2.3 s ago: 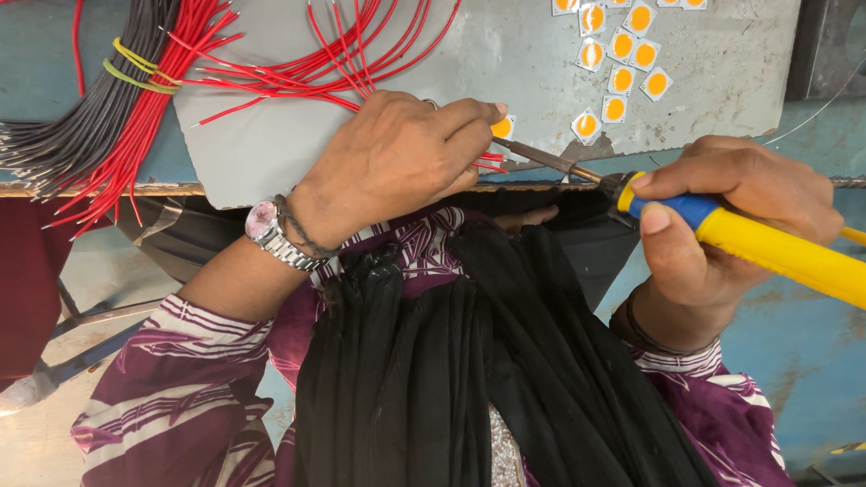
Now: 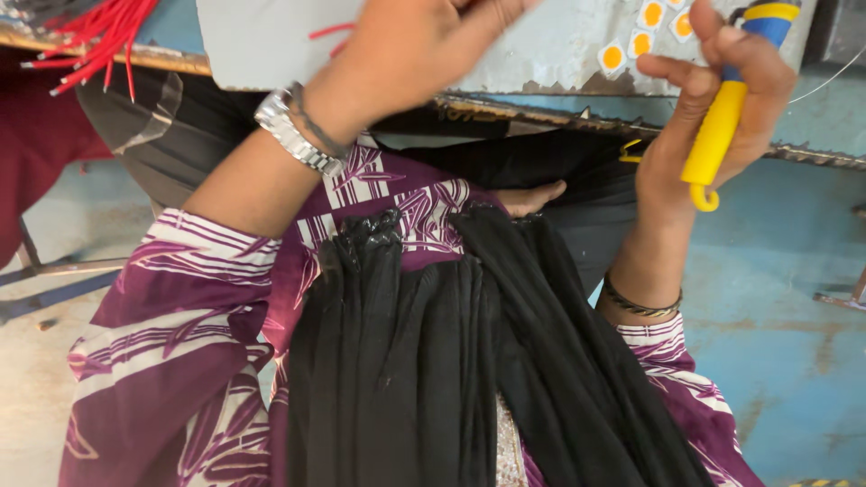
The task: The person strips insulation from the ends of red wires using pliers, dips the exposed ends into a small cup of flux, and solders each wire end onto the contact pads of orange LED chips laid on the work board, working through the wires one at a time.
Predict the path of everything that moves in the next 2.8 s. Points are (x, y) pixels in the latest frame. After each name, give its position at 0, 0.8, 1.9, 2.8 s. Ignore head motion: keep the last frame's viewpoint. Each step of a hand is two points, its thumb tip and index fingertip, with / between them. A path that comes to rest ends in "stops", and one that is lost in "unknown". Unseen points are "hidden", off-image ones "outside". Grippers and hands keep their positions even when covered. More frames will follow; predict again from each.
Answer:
yellow and blue soldering iron: (755, 47) outside (673, 8) (821, 125)
loose bunch of red wires: (336, 35) outside outside outside
orange LED chip: (612, 58) (603, 36) (565, 54) (573, 61)
left hand: (518, 16)/(522, 6) (546, 18)/(526, 12) (531, 68)/(539, 46) (546, 68)/(554, 52)
right hand: (705, 75)/(731, 38) (590, 42)/outside (569, 62)/(638, 28) (809, 157)/(856, 89)

